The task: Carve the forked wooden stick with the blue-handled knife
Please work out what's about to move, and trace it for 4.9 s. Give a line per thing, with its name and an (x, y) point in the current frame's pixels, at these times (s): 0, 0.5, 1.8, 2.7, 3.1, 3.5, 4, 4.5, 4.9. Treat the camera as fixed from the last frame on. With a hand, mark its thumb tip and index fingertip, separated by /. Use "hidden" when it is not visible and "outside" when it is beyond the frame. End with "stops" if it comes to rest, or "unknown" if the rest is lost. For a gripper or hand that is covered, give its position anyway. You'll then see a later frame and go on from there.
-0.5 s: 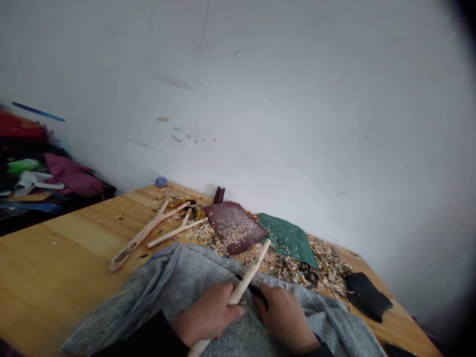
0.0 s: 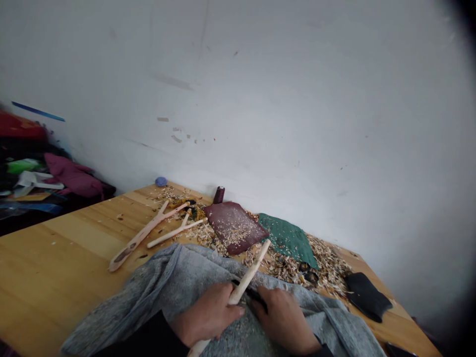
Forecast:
dark blue-handled carving knife: (254, 294) (255, 294) (270, 283) (266, 283) (262, 288) stops
right hand: (260, 299)/(260, 303) (261, 300)/(261, 303) (270, 287)/(272, 293) (267, 286)/(268, 293) (265, 293)/(266, 298) stops

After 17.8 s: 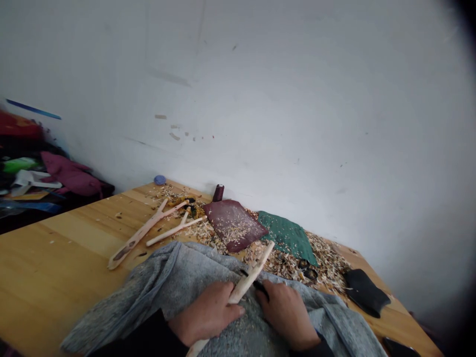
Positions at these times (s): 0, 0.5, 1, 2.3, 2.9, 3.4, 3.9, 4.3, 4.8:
pale forked wooden stick: (237, 295) (237, 294) (237, 294) (237, 276) (236, 276) (241, 280) (241, 286) stops
dark blue-handled carving knife: (260, 287) (263, 283) (266, 280) (259, 272) (250, 281) (258, 277) (256, 278) (252, 284) (251, 283)
right hand: (263, 291)/(264, 296) (266, 288)/(267, 294) (268, 286)/(269, 292) (264, 275)/(262, 280) (260, 287)/(256, 289) (265, 283)/(262, 286) (263, 285)/(260, 287) (258, 288)/(256, 291) (258, 289)/(256, 293)

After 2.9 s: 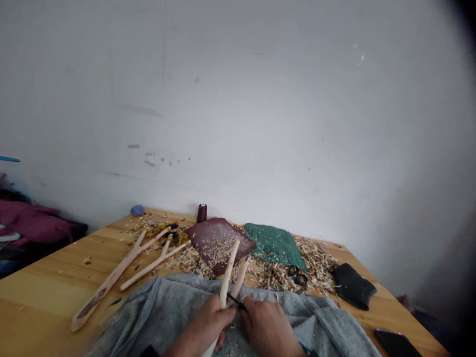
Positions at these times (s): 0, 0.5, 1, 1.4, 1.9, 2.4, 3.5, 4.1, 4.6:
pale forked wooden stick: (224, 303) (229, 306) (228, 314) (227, 314) (227, 314) (229, 314) (233, 317) (237, 314) (236, 311)
dark blue-handled carving knife: (240, 304) (248, 297) (247, 299) (242, 308) (242, 307) (248, 300) (266, 281) stops
left hand: (239, 307)/(233, 310) (236, 321)/(236, 316) (235, 335)/(240, 315) (234, 330)/(233, 323) (235, 332)/(235, 323) (238, 330)/(236, 320) (243, 335)/(237, 327) (246, 338)/(238, 329) (243, 335)/(238, 327)
right hand: (250, 309)/(247, 312) (256, 303)/(254, 307) (253, 306)/(252, 309) (249, 311)/(248, 315) (248, 312)/(247, 317) (253, 304)/(253, 310) (267, 287)/(269, 292) stops

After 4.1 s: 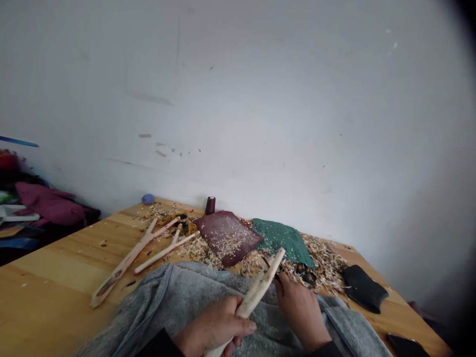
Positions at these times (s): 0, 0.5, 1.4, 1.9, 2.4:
left hand: (257, 329)/(248, 320) (254, 325)/(248, 318) (256, 321)/(248, 315) stops
right hand: (277, 281)/(275, 284) (276, 283)/(274, 287) (274, 284)/(273, 290) (271, 286)/(269, 291) (275, 282)/(274, 287)

